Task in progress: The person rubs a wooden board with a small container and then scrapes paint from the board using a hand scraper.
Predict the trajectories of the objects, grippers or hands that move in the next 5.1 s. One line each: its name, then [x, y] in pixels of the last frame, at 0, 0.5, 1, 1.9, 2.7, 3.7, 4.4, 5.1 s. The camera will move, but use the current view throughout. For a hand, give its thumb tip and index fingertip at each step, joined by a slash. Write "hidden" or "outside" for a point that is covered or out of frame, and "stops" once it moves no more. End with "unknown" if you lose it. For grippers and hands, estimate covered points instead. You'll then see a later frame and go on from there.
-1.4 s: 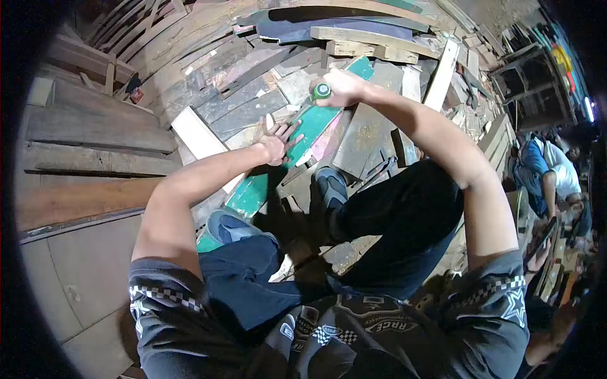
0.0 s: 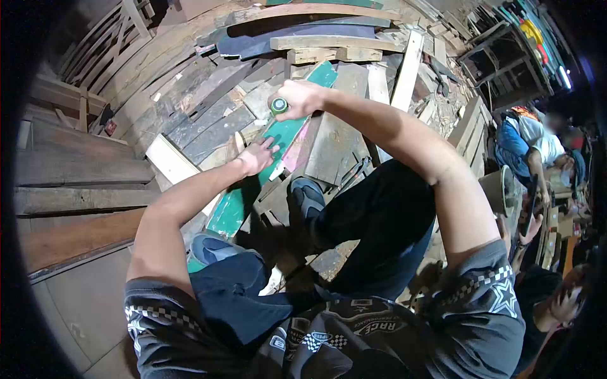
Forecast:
left hand: [268, 163]/[264, 161] [265, 156]/[265, 147] [260, 154]/[261, 146] [258, 165]/[257, 148] [254, 166]/[257, 149] [256, 165]/[259, 150] [256, 169]/[265, 153] [262, 160]/[265, 147]

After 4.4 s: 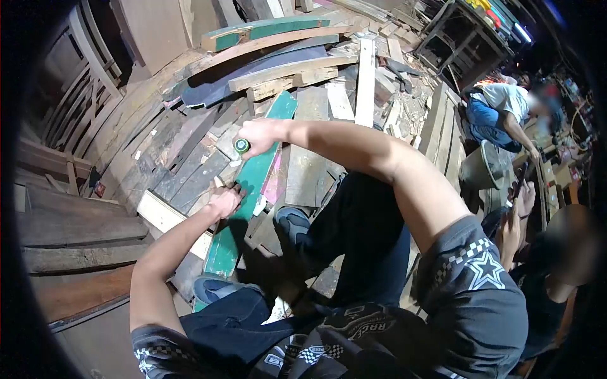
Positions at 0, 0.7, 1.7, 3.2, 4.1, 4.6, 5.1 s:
green-handled paint scraper: [243, 147] [238, 149] [246, 135] [245, 141] stops
left hand: [237, 208]/[243, 191] [237, 198]/[238, 186] [233, 227]/[238, 219] [234, 234]/[238, 222] [234, 235]/[234, 225] stops
right hand: [246, 159]/[245, 148] [248, 161]/[243, 147] [254, 147]/[251, 132] [254, 154]/[249, 136] [255, 157]/[250, 140] stops

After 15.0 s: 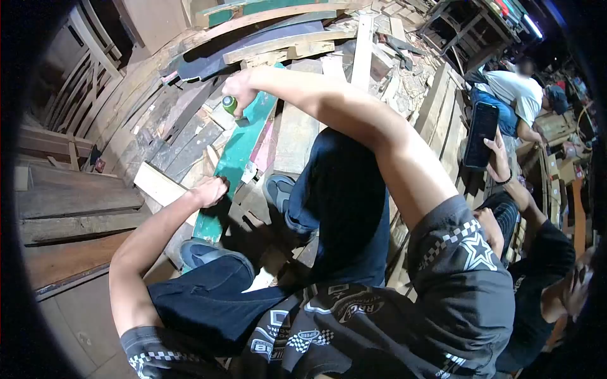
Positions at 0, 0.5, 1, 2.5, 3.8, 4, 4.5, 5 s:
green-handled paint scraper: [232, 106] [232, 108] [233, 107] [232, 102] [242, 151] [239, 152] [243, 149] [262, 145]
left hand: [219, 195]/[221, 188] [221, 197]/[220, 190] [222, 198]/[221, 189] [220, 194]/[219, 191] [231, 163]/[233, 180] [242, 171]/[241, 179] [245, 173]/[239, 181] [247, 178]/[237, 172]
right hand: [241, 118]/[240, 99] [239, 118]/[235, 98] [241, 118]/[235, 100] [238, 110]/[239, 94] [241, 161]/[233, 154] [237, 175]/[228, 167] [241, 147]/[241, 150] [263, 138]/[258, 146]

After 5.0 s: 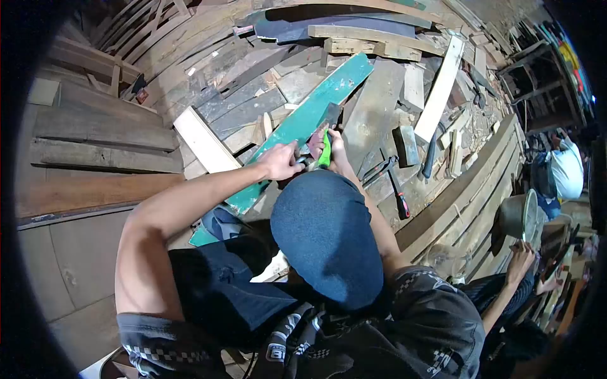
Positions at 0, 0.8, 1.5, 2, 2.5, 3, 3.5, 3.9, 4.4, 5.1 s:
green-handled paint scraper: [327, 135] [330, 117] [330, 121] [341, 106] [333, 116] [332, 114] [335, 112] [335, 119] [332, 117] [338, 106]
left hand: [303, 167]/[294, 156] [266, 174]/[272, 144] [260, 183]/[266, 155] [259, 171]/[268, 157] [261, 178]/[268, 158] [263, 183]/[267, 158] [261, 180]/[266, 157] [262, 185]/[267, 158] [259, 179]/[266, 156] [262, 180]/[264, 163]
right hand: [330, 128]/[323, 134] [328, 117]/[337, 109] [327, 126]/[337, 114] [338, 105]/[348, 96] [330, 124]/[340, 111] [330, 113]/[342, 100] [333, 115]/[341, 106] [333, 126]/[340, 115] [331, 120]/[339, 108] [336, 108]/[343, 100]

